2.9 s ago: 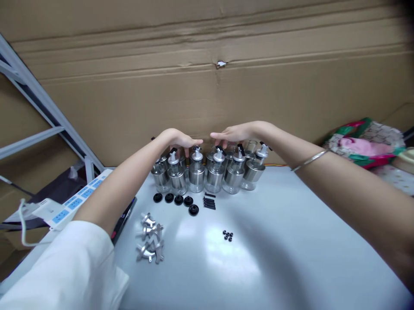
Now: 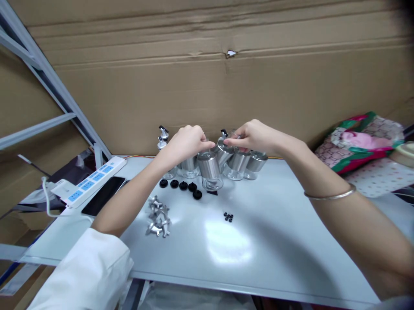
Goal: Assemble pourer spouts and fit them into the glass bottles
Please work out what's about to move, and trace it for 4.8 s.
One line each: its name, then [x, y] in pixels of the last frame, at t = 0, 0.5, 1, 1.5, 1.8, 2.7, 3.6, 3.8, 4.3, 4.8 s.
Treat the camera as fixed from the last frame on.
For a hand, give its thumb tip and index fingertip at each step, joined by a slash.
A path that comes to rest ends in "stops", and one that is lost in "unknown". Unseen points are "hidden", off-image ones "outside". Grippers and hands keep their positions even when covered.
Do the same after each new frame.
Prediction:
open glass bottle with steel sleeve: [209, 167] [203, 163] [204, 159] [203, 161] [203, 162] [202, 166] [201, 161] stops
left hand: [212, 145]/[199, 154] [207, 147]/[198, 150] [205, 139]/[198, 140] [206, 143]/[198, 144] [206, 144]/[199, 145] [206, 151]/[199, 150] [184, 153]/[193, 149] [183, 152]/[193, 148] [185, 150]/[190, 154] [198, 158]/[201, 140]
right hand: [223, 143]/[236, 151] [221, 147]/[236, 154] [222, 150]/[230, 155] [233, 153]/[226, 147] [214, 191]/[209, 188] [220, 194]/[212, 190] [207, 180]/[196, 173] [214, 175]/[194, 164] [208, 169]/[193, 161] [214, 165]/[209, 152]

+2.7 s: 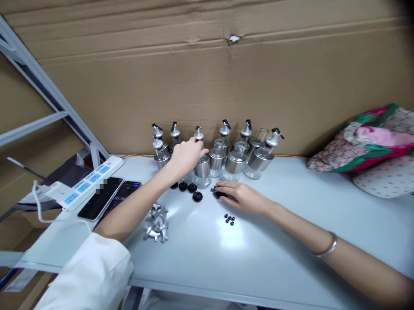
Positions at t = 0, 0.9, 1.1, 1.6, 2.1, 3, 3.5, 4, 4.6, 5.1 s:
open glass bottle with steel sleeve: hidden [182, 169] [182, 168] [182, 167] [181, 165] [178, 161] stops
open glass bottle with steel sleeve: [202, 167] [200, 162] [200, 162] [200, 162] [198, 162] stops
open glass bottle with steel sleeve: [257, 144] [257, 144] [257, 144] [257, 144] [257, 144] [257, 144] [257, 144] [250, 143] [279, 169] [255, 166]
left hand: [206, 151]/[198, 149] [182, 154]/[192, 149] [180, 152]/[192, 147] [183, 150]/[189, 153] [198, 158]/[200, 139] [174, 159]/[155, 129] [170, 155]/[144, 128] [239, 170]/[248, 147] [236, 158]/[244, 141] [234, 161]/[246, 150]
right hand: [221, 196]/[213, 191] [208, 181]/[195, 173] [214, 175]/[193, 164] [208, 169]/[192, 161] [214, 165]/[209, 151] [248, 164]/[257, 141] [255, 154]/[258, 138] [247, 133]/[244, 130] [279, 156]/[273, 152] [256, 157]/[251, 151]

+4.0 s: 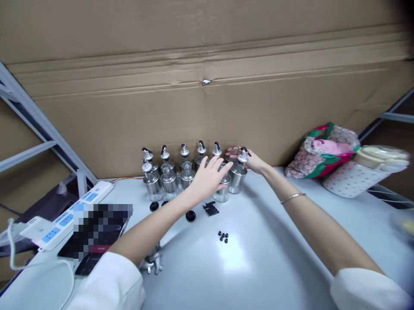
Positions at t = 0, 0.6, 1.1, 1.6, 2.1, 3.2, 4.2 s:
open glass bottle with steel sleeve: [232, 160] [259, 182] [240, 181] [238, 177] [236, 174] stops
silver pourer spout: hidden hidden hidden hidden hidden [157, 260] [187, 233]
left hand: [226, 186]/[231, 164] [223, 175]/[228, 159] [221, 178]/[231, 166] [221, 179]/[230, 164] [173, 184]/[176, 158] [137, 288]/[147, 274] [186, 237]/[183, 248]
right hand: [230, 151]/[227, 148] [259, 170]/[254, 166] [240, 172]/[235, 167] unknown

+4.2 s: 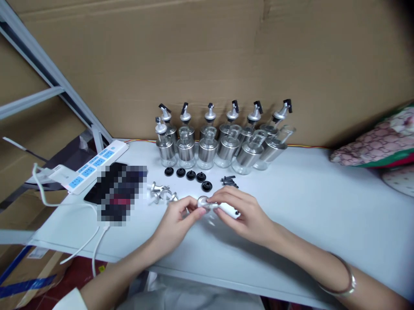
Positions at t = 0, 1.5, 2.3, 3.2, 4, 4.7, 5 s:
silver pourer spout: [205, 204] [220, 203] [220, 203] [221, 204] [221, 204] [217, 211] [217, 211]
small black spout cap: hidden [242, 203] [247, 200] [231, 195] [229, 195] [225, 200] [226, 202]
left hand: [204, 208]/[199, 217] [226, 217]/[229, 206] [224, 216]/[230, 207] [222, 220]/[225, 208] [222, 220]/[225, 211] [217, 223]/[218, 219] [214, 221]/[219, 217]
right hand: [215, 209]/[207, 206] [249, 201]/[239, 203] [253, 204]/[248, 205] [231, 199]/[230, 195] [232, 197]/[227, 195] [228, 207]/[225, 204] [226, 203]/[225, 203]

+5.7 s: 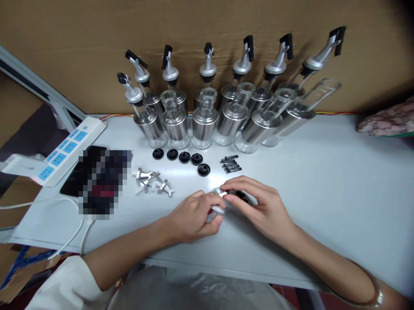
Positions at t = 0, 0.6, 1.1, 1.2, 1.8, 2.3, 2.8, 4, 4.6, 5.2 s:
silver pourer spout: [219, 201] [222, 191] [221, 192] [221, 192] [221, 191] [224, 182] [221, 181] [223, 201] [220, 198] [220, 202]
black ribbed rubber stopper: [185, 158] [185, 158] [185, 157] [186, 158] [182, 162] [188, 163] [201, 176] [213, 202] [210, 198] [211, 204]
left hand: [217, 214]/[222, 210] [185, 164]/[188, 156] [182, 164]/[187, 153] [183, 165]/[186, 153] [178, 165]/[181, 166] [178, 164]/[181, 166] [190, 174]/[193, 175] [211, 207]/[217, 191] [208, 201]/[223, 191] [213, 209]/[216, 198]
right hand: [225, 194]/[220, 192] [236, 190]/[235, 188] [235, 191]/[233, 188] [234, 192]/[233, 189] [234, 191]/[232, 187] [237, 185]/[240, 184] [233, 188]/[239, 190] [223, 198]/[231, 202] [223, 200]/[220, 197] [222, 204]/[217, 201]

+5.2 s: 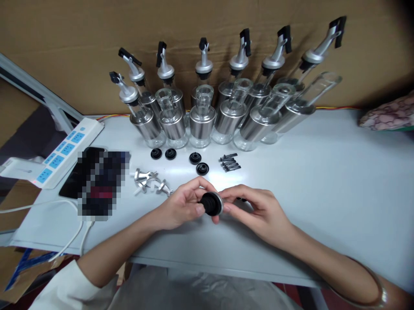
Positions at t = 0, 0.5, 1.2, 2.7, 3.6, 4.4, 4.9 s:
black ribbed rubber stopper: [210, 204] [214, 203] [215, 199] [214, 213] [217, 203] [214, 210] [216, 215]
left hand: [211, 209]/[215, 198] [215, 204]/[216, 198] [213, 192]/[221, 195] [214, 221]/[214, 210] [216, 213]/[214, 198] [211, 222]/[211, 208] [213, 227]/[213, 212]
right hand: [221, 204]/[215, 200] [221, 206]/[218, 206] [228, 205]/[219, 203] [223, 207]/[220, 216] [225, 210]/[212, 197] [224, 220]/[220, 212] [223, 223]/[223, 217]

